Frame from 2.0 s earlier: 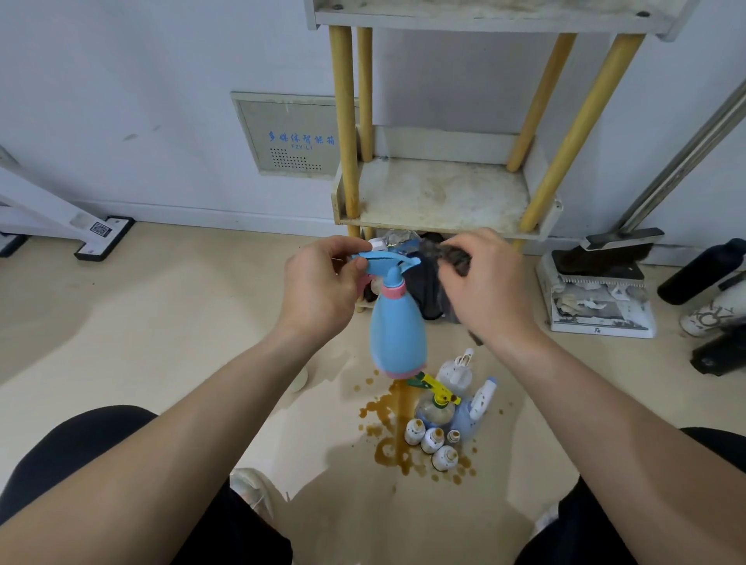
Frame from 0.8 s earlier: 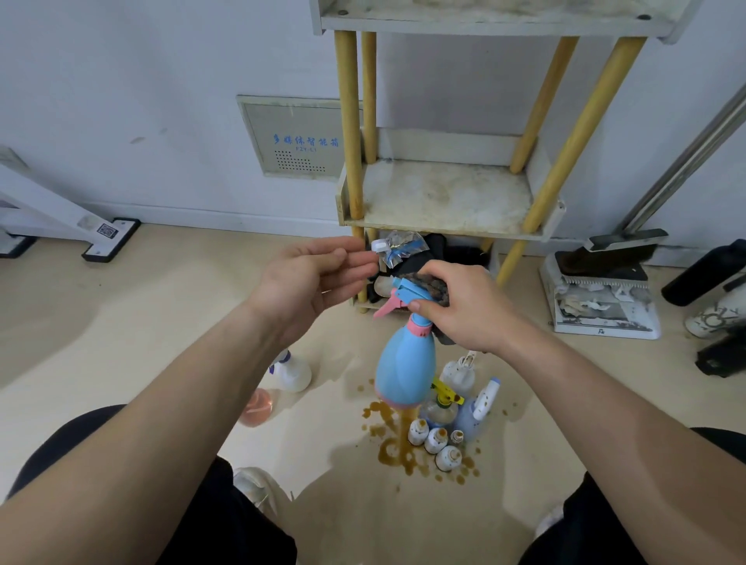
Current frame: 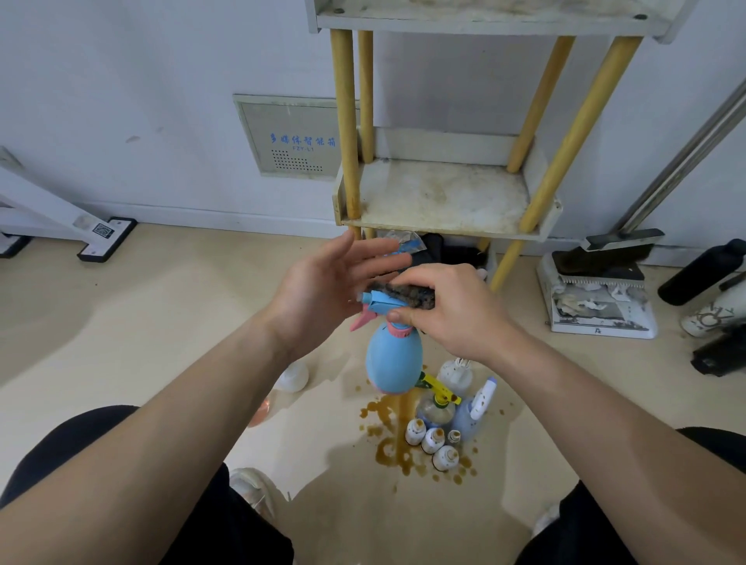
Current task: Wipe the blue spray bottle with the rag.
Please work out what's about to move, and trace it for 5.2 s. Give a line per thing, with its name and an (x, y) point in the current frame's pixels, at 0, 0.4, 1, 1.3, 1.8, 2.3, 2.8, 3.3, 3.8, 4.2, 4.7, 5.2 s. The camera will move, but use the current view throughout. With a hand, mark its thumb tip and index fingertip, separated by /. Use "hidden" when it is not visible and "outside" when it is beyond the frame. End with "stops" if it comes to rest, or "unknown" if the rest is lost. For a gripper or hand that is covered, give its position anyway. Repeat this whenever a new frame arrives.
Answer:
blue spray bottle with pink trigger: (394, 353) (404, 346) (413, 354) (398, 361) (368, 362) (387, 353) (383, 338) (371, 345) (372, 338) (376, 329) (384, 334) (395, 273)
dark gray-brown rag: (414, 295) (415, 289) (418, 292) (424, 288) (424, 316) (432, 302) (399, 302) (391, 312) (413, 332) (405, 325) (393, 306) (389, 310)
left hand: (353, 234)/(394, 251) (366, 237)/(394, 265) (358, 240)/(386, 270) (385, 300)/(373, 285) (368, 275)/(362, 267) (361, 260)/(355, 258) (347, 254)/(351, 247) (339, 251)/(343, 246) (330, 247)/(335, 240) (368, 256)/(362, 249) (367, 251)/(374, 238) (348, 243)/(354, 221)
right hand: (386, 314)/(382, 287) (384, 307)/(398, 287) (389, 313)/(404, 295) (391, 305)/(406, 287) (422, 290)/(395, 272) (412, 280)/(419, 260) (389, 288)/(399, 288) (379, 308)/(377, 301) (396, 312)/(386, 303) (399, 285)/(389, 277) (388, 293)/(386, 273) (396, 317)/(393, 309)

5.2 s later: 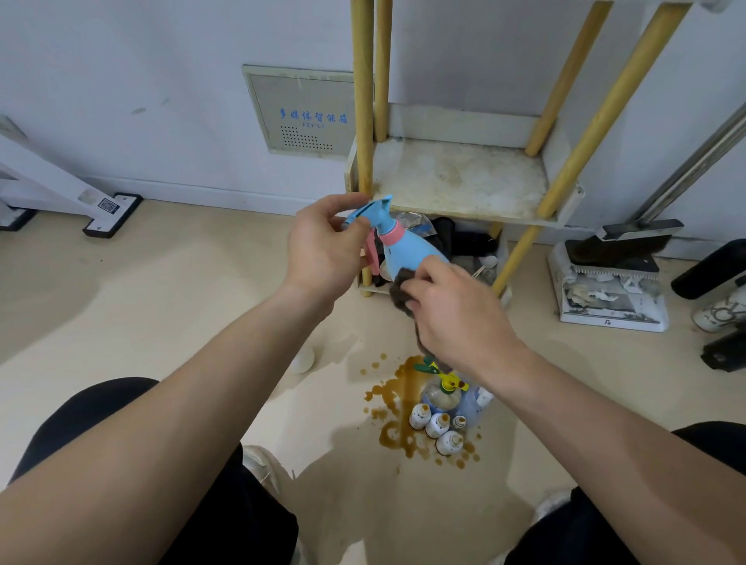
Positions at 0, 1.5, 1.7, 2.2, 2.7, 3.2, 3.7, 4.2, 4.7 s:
blue spray bottle with pink trigger: (411, 254) (401, 332) (392, 314) (407, 317) (411, 338) (409, 326) (381, 315) (286, 367) (281, 389)
dark gray-brown rag: (403, 292) (488, 301) (483, 301) (456, 317) (460, 311) (480, 273) (410, 286) (345, 357) (346, 396)
left hand: (364, 221)/(371, 199) (386, 258)/(394, 246) (390, 250)/(386, 238) (415, 269)/(426, 244) (412, 272)/(398, 254) (372, 252)/(391, 246) (368, 237)/(375, 224) (286, 334)/(284, 316) (268, 377)/(261, 379)
right hand: (411, 300)/(407, 292) (465, 263)/(445, 271) (477, 252)/(454, 254) (438, 246)/(410, 258) (438, 247)/(416, 253) (499, 217)/(489, 215) (405, 262)/(399, 252) (318, 315)/(316, 316) (324, 366)/(325, 371)

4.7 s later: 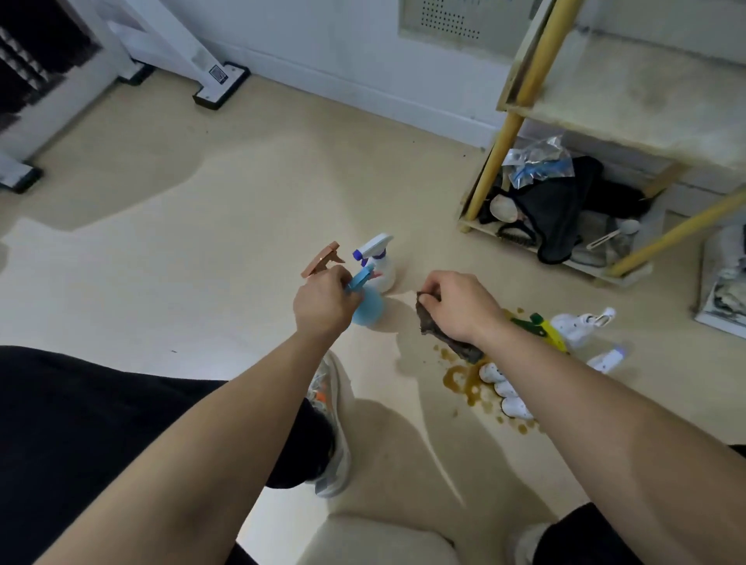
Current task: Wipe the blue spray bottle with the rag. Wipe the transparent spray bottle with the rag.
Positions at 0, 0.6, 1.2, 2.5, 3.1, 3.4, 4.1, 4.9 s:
blue spray bottle with pink trigger: (368, 303) (365, 307) (390, 313) stops
dark gray-brown rag: (441, 330) (465, 322) (617, 349) (675, 374) (694, 305) (698, 216) (708, 184) (691, 195)
transparent spray bottle with yellow-green nozzle: (536, 332) (536, 332) (536, 332) (551, 362) (550, 319) (631, 290) (648, 270) (641, 263)
left hand: (358, 287)/(350, 287) (359, 288)/(347, 280) (574, 321)/(596, 312) (549, 329)/(548, 328) (563, 273)/(564, 262) (655, 210)/(647, 195) (674, 179)/(676, 164) (699, 160)/(710, 141)
right hand: (424, 292)/(423, 298) (448, 283)/(445, 283) (589, 311)/(621, 314) (663, 373)/(670, 350) (684, 300)/(695, 257) (694, 223)/(688, 169) (728, 209)/(728, 170) (706, 207)/(683, 179)

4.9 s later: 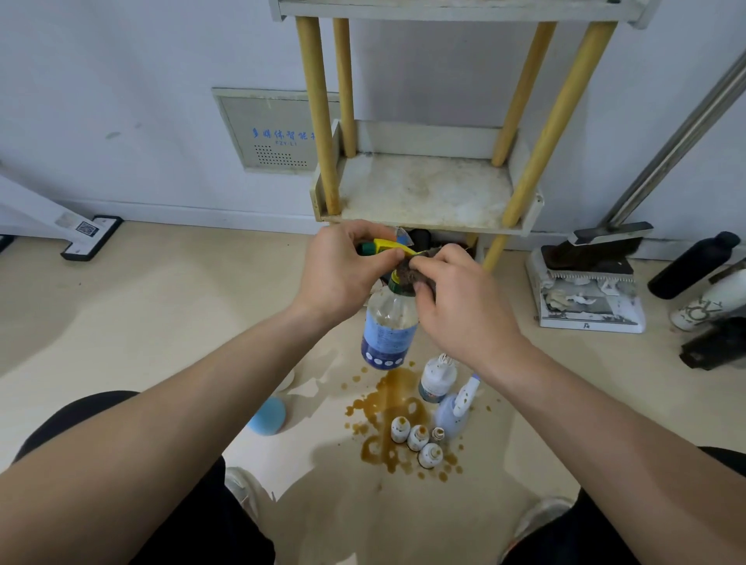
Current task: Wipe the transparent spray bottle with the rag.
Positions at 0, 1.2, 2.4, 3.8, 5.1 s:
dark gray-brown rag: (410, 270) (419, 254) (412, 302) (411, 279) (435, 320)
transparent spray bottle with yellow-green nozzle: (389, 326) (404, 332) (381, 323) (402, 329) (404, 369)
left hand: (399, 251)/(397, 240) (408, 265)/(393, 232) (385, 220)/(375, 218) (396, 230)/(389, 228) (399, 305)/(421, 271)
right hand: (418, 277)/(405, 261) (427, 255)/(414, 239) (407, 284)/(411, 268) (385, 285)/(389, 254) (401, 333)/(386, 306)

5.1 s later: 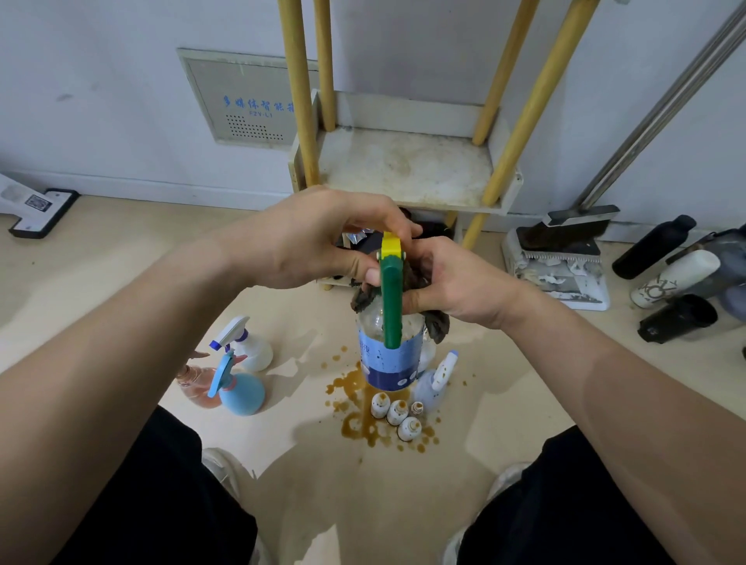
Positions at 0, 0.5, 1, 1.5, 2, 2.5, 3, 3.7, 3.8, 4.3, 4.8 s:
dark gray-brown rag: (420, 291) (413, 301) (384, 256) (367, 259) (368, 270) (380, 286) (369, 268) (379, 257) (380, 256) (394, 244) (421, 224)
transparent spray bottle with yellow-green nozzle: (390, 339) (378, 328) (365, 310) (358, 300) (354, 296) (351, 277) (354, 284) (369, 298) (372, 303) (378, 299) (397, 282)
left hand: (386, 275)/(407, 241) (397, 233)/(391, 204) (386, 211)/(369, 191) (373, 202)/(354, 197) (366, 197)/(348, 194) (356, 190)/(341, 186) (364, 192)/(347, 188) (391, 219)/(373, 207) (391, 216)/(375, 205) (349, 205)/(369, 203) (370, 277)/(372, 251)
right hand: (386, 305)/(371, 278) (362, 280)/(361, 254) (340, 263)/(350, 238) (367, 254)/(354, 228) (361, 283)/(365, 230) (381, 259)/(372, 254) (373, 259)/(372, 221) (348, 261)/(355, 220) (346, 262)/(357, 222) (364, 243)/(369, 225) (389, 221)/(394, 213)

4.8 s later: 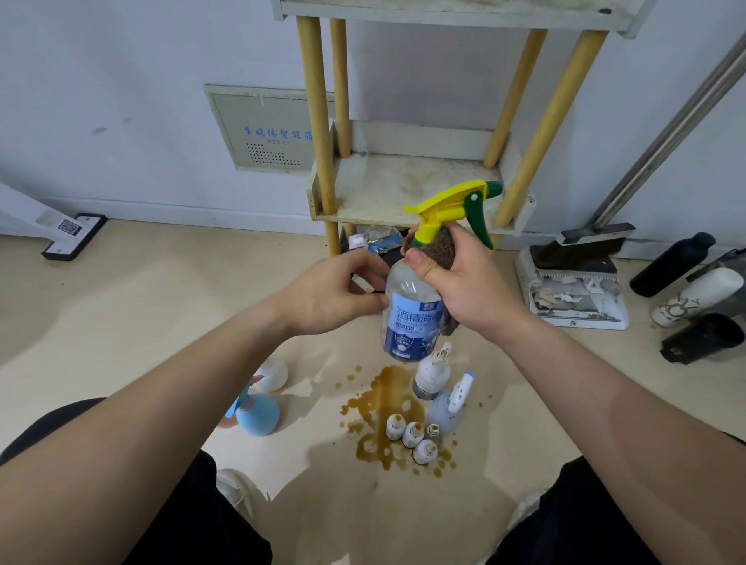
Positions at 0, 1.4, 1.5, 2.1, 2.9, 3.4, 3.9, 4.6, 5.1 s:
dark gray-brown rag: (437, 250) (447, 260) (444, 244) (449, 235) (449, 232) (429, 228) (446, 225) (441, 226) (448, 239)
transparent spray bottle with yellow-green nozzle: (414, 306) (412, 242) (410, 241) (412, 237) (415, 233) (397, 239) (406, 237) (399, 240) (411, 231)
left hand: (388, 301)/(389, 275) (404, 263)/(404, 221) (409, 264)/(403, 226) (384, 249)/(381, 218) (391, 249)/(382, 217) (427, 267)/(376, 228) (406, 275)/(388, 211) (396, 270)/(386, 217) (383, 235)/(380, 190)
right hand: (406, 248)/(411, 239) (442, 240)/(425, 212) (439, 242)/(427, 209) (445, 235)/(443, 196) (445, 236)/(444, 189) (423, 243)/(437, 182) (437, 235)/(442, 185) (433, 236)/(431, 186) (438, 235)/(446, 186)

